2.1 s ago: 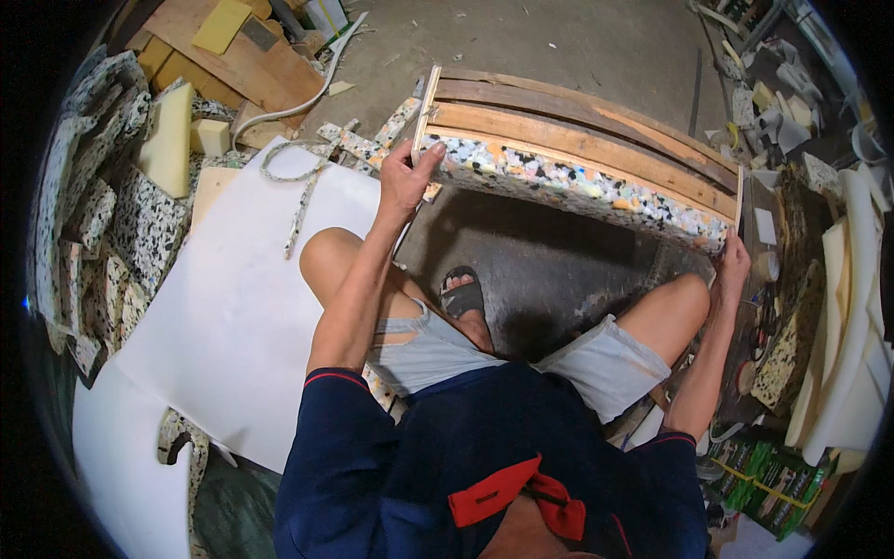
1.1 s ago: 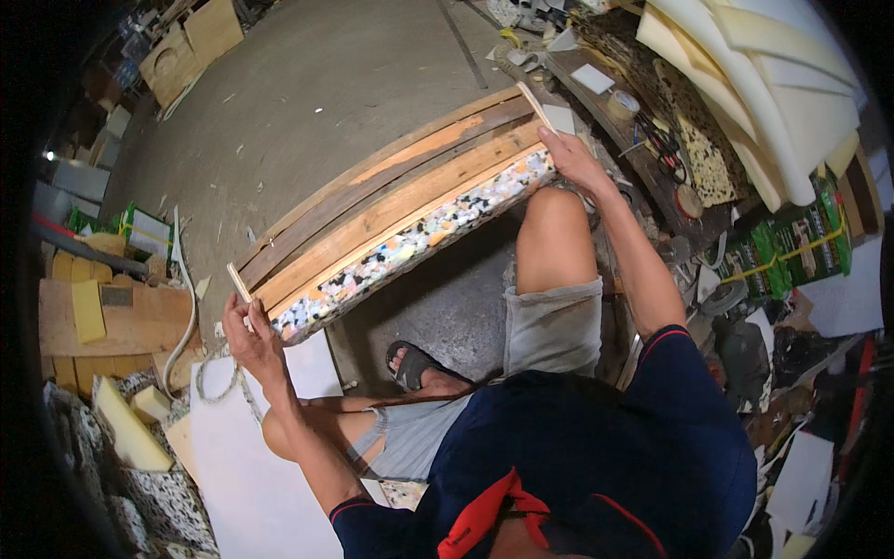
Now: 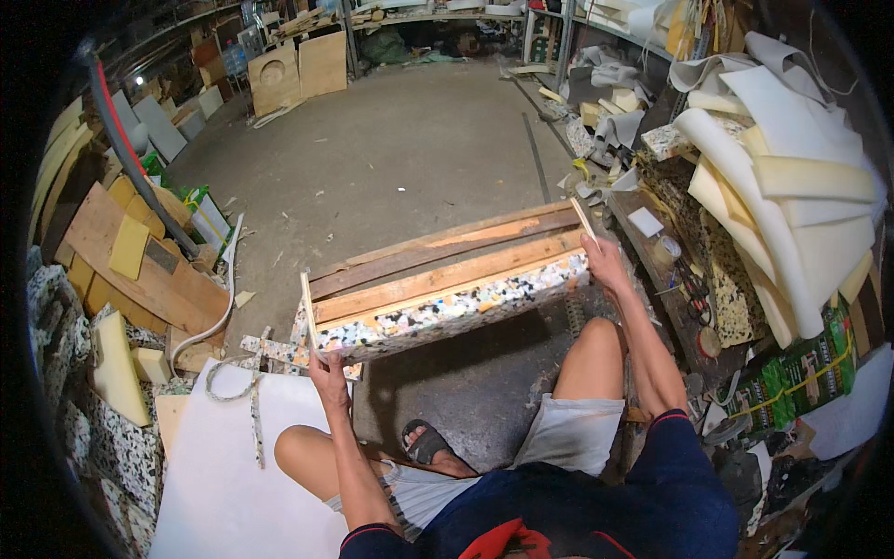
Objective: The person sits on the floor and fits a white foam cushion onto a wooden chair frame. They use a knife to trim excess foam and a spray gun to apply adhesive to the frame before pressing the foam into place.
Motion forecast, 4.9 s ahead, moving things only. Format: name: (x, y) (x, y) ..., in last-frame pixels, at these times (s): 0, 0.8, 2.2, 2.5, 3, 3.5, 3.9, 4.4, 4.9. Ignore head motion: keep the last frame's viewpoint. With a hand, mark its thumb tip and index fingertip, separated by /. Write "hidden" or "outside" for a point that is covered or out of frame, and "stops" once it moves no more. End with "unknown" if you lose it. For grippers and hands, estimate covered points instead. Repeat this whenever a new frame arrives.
wooden chair frame with speckled foam: (450, 286) (440, 263) (428, 269) (428, 256) (429, 251) (431, 251) (431, 255) (434, 256) (432, 265)
metal spray gun: hidden (625, 328) (529, 258) (396, 342) (358, 342) (362, 344) (354, 321) (344, 350) (348, 312)
left hand: (329, 351)/(327, 339) (324, 325)/(310, 321) (370, 329)/(348, 322) (374, 330)/(351, 333) (379, 333)/(356, 337) (383, 336)/(358, 339) (383, 337)/(358, 338) (384, 337)/(359, 338) (388, 343)/(361, 342)
right hand: (582, 237)/(578, 248) (608, 379)/(626, 381) (567, 237)/(555, 235) (414, 325)/(418, 335) (357, 322)/(384, 333) (363, 323)/(387, 331) (354, 291)/(376, 305) (347, 328)/(376, 339) (350, 277)/(378, 301)

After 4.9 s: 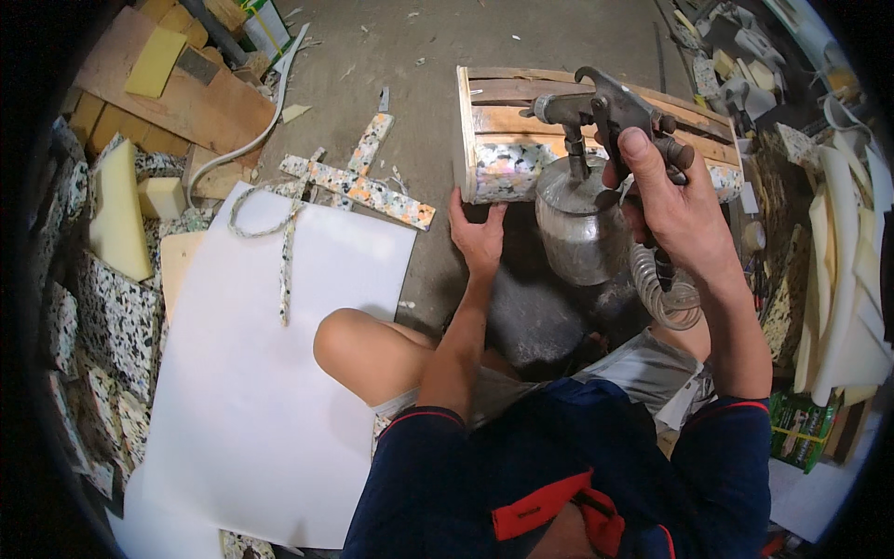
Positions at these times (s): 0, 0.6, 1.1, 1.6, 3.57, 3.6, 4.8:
wooden chair frame with speckled foam: (587, 136) (587, 145) (573, 148) (568, 147) (567, 139) (566, 139) (567, 131)
metal spray gun: (590, 179) (608, 197) (680, 205) (723, 218) (733, 265) (732, 264) (744, 259)
left hand: (500, 204)/(459, 190) (495, 203)/(460, 187) (487, 200)/(456, 192) (471, 197)/(449, 193) (458, 190)/(432, 185) (458, 190)/(431, 185) (460, 177)/(434, 174)
right hand: (621, 133)/(613, 175) (659, 150)/(627, 173) (734, 164)/(699, 182) (772, 187)/(742, 202) (775, 255)/(753, 252) (772, 253)/(750, 252) (784, 238)/(762, 245)

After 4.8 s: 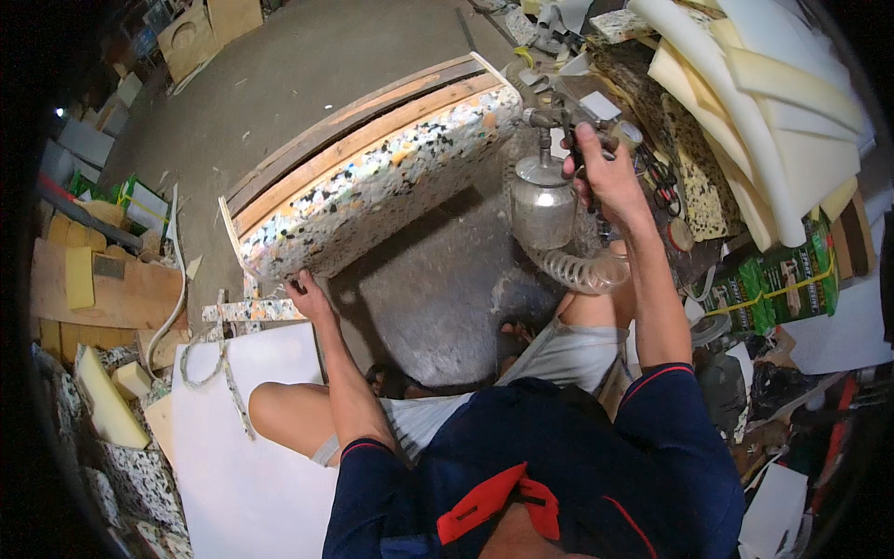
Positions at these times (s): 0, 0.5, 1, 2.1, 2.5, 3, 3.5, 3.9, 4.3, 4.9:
wooden chair frame with speckled foam: (370, 175) (370, 174) (378, 171) (368, 156) (363, 154) (368, 155) (369, 172) (367, 176) (365, 166) (362, 165)
metal spray gun: (550, 179) (517, 190) (505, 203) (332, 298) (326, 277) (324, 286) (357, 282) (448, 237) (514, 209) (531, 177)
left hand: (302, 268)/(291, 273) (310, 264)/(292, 265) (318, 260)/(293, 267) (324, 261)/(298, 259) (324, 265)/(298, 256) (320, 269)/(296, 256) (315, 272)/(293, 261) (310, 271)/(289, 263) (307, 275)/(287, 265) (306, 277)/(287, 268)
right hand: (578, 125)/(568, 150) (533, 138)/(528, 165) (525, 147)/(520, 172) (321, 272)/(345, 281) (324, 253)/(337, 255) (329, 270)/(341, 273) (363, 273)/(375, 275) (467, 219)/(471, 239) (547, 175)/(533, 192) (594, 132)/(566, 152)

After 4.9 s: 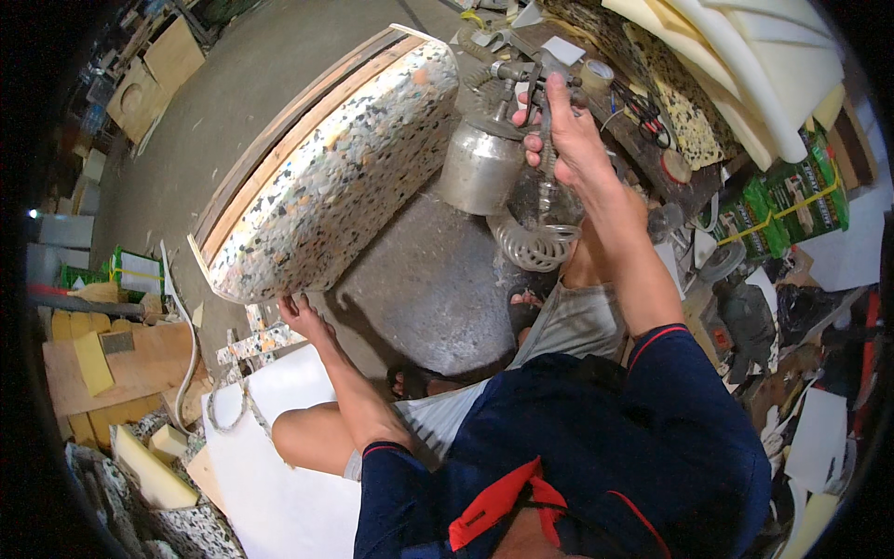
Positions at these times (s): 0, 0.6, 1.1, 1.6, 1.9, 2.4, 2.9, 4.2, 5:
wooden chair frame with speckled foam: (328, 170) (347, 166) (347, 157) (348, 165) (349, 168) (345, 167) (348, 168) (355, 178) (351, 170)
metal spray gun: (496, 140) (403, 225) (356, 276) (408, 244) (489, 162) (536, 113) outside (592, 177) hidden
left hand: (302, 297)/(282, 293) (308, 292)/(286, 286) (310, 291)/(289, 285) (310, 296)/(293, 290) (303, 299)/(291, 294) (286, 305)/(288, 299) (243, 316)/(248, 293) (245, 327)/(261, 297) outside
right hand: (553, 74)/(528, 103) (402, 189)/(426, 204) (344, 207)/(359, 228) (410, 173)/(423, 198) (496, 82)/(501, 118) (559, 32)/(554, 66) outside (598, 166)/(615, 166) (575, 140)/(587, 143)

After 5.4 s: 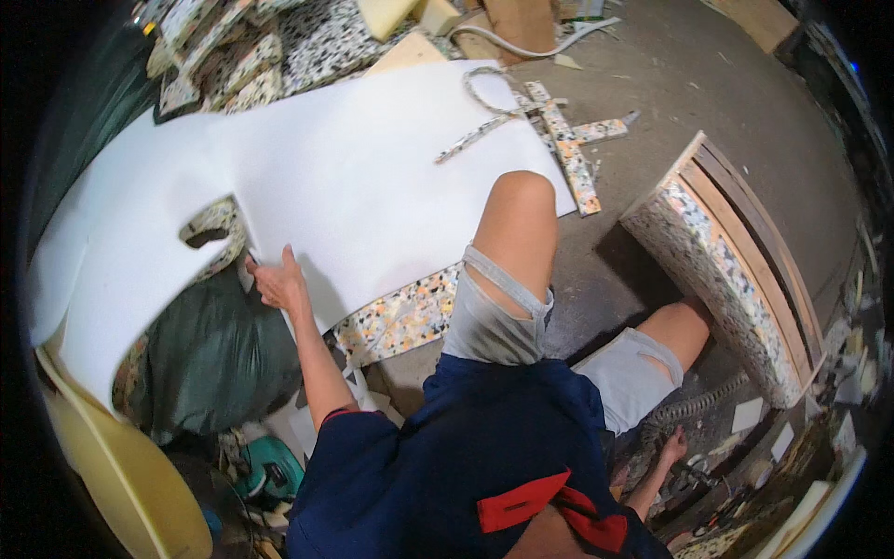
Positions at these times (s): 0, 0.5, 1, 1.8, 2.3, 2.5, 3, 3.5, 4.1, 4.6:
large white foam sheet: (377, 189) (332, 167) (130, 184) (163, 25) outside (682, 152) (701, 403) (709, 459) (690, 392) (692, 371)
left hand: (287, 248)/(256, 255) (178, 152)/(163, 140) unknown
right hand: (681, 429)/(678, 431) (696, 314)/(701, 300) (579, 206)/(586, 174) (520, 35)/(505, 31) (794, 363)/(768, 286) (774, 430)/(785, 393) (781, 545)/(787, 528) unknown

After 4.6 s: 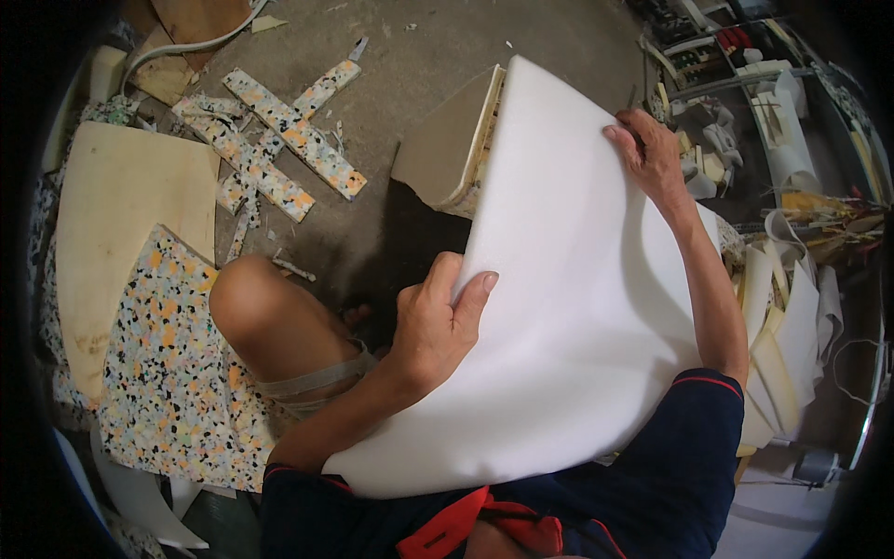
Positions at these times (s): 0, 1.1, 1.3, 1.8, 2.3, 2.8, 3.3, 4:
large white foam sheet: (566, 300) (552, 292) (552, 293) (551, 298) (557, 301) (572, 325) (555, 306) (574, 313)
left hand: (489, 274)/(468, 285) (481, 271)/(454, 281) (482, 270)/(454, 283) (470, 262)/(451, 282) (465, 259)/(446, 277) (446, 241)/(425, 225) (612, 124)/(593, 105) (607, 137)/(581, 117)
right hand: (605, 130)/(620, 123) (591, 131)/(605, 124) (589, 131)/(602, 124) (589, 128)/(599, 114) (457, 194)/(499, 96) (523, 199)/(566, 125) (688, 268)/(678, 290) (679, 287)/(667, 300)

